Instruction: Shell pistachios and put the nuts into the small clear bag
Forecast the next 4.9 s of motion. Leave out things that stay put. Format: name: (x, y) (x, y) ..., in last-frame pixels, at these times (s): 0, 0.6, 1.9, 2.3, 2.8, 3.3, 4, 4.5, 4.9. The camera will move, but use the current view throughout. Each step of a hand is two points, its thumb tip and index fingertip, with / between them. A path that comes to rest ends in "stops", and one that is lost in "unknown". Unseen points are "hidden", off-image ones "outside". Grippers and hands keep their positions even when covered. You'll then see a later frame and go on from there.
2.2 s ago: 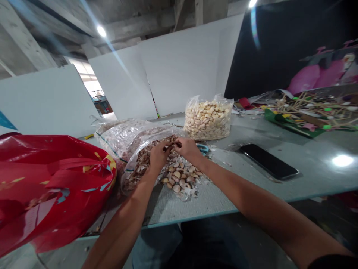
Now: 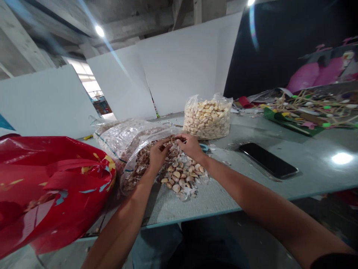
left hand: (170, 145)/(170, 140) (170, 148)/(174, 143) (173, 146)/(173, 140) (170, 148)/(173, 142) (170, 144)/(171, 139) (173, 147)/(173, 142) (167, 144)/(168, 150) (162, 143)/(164, 145) (164, 144)/(165, 145)
right hand: (177, 141)/(174, 140) (175, 147)/(172, 146) (174, 144)/(171, 143) (175, 145)/(172, 144) (181, 139)/(180, 138) (173, 143)/(171, 143) (203, 74)/(202, 80) (175, 152)/(174, 154) (178, 167)/(173, 168)

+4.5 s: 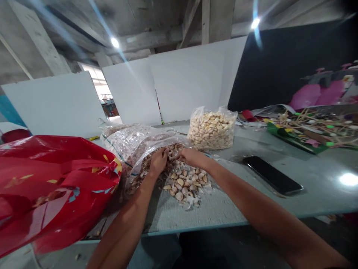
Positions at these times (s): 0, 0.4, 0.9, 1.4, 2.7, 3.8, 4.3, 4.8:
small pale nut: hidden hidden hidden hidden hidden (174, 161) (174, 152) (175, 153)
left hand: (168, 149)/(169, 151) (169, 150)/(170, 151) (174, 154)/(176, 154) (172, 151)/(175, 155) (170, 149)/(170, 149) (173, 152)/(174, 148) (175, 152)/(175, 149) (179, 154)/(178, 151)
right hand: (180, 159)/(178, 161) (182, 174)/(177, 174) (179, 157)/(181, 160) (176, 177)/(170, 175) (179, 173)/(174, 171) (177, 164)/(175, 165) (178, 153)/(175, 153) (179, 154)/(176, 154)

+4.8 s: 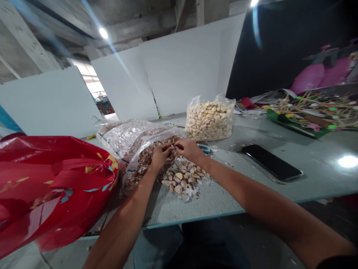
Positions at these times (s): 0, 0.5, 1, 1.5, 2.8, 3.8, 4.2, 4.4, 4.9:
right hand: (176, 148)/(173, 148) (176, 149)/(172, 148) (175, 151)/(175, 150) (181, 143)/(178, 141) (176, 148)/(175, 147) (176, 149)/(172, 147) (177, 148)/(174, 148) (177, 145)/(173, 144) (175, 146)/(172, 144)

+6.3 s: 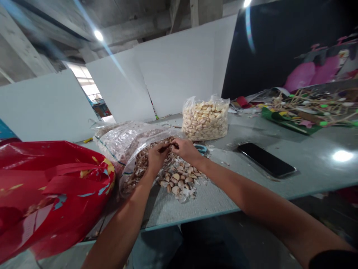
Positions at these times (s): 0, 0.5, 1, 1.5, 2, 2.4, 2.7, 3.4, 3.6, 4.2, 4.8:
right hand: (173, 147)/(170, 145) (175, 143)/(173, 143) (174, 144)/(172, 144) (174, 147)/(170, 147) (174, 145)/(171, 145) (173, 146)/(171, 144) (173, 144)/(170, 145) (174, 144)/(171, 143) (172, 146)/(170, 146) (174, 145)/(172, 144) (179, 138)/(179, 140)

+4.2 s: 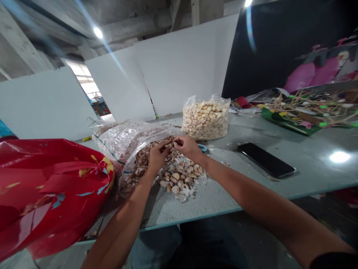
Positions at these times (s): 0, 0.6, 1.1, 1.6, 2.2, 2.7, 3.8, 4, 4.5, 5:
small pale nut: hidden hidden hidden hidden hidden hidden (170, 163) (170, 144) stops
left hand: (171, 147)/(171, 141) (171, 145)/(170, 139) (171, 145)/(171, 140) (172, 146)/(173, 143) (170, 146)/(170, 139) (171, 146)/(169, 139) (165, 142)/(167, 144) (165, 143)/(167, 142) (169, 145)/(168, 142) (170, 147)/(169, 144)
right hand: (175, 144)/(172, 143) (179, 138)/(179, 139) (175, 144)/(173, 144) (175, 145)/(174, 145) (174, 143)/(172, 142) (172, 147)/(171, 147) (171, 166)/(169, 165) (169, 147)/(168, 146) (171, 145)/(169, 143) (175, 143)/(171, 142)

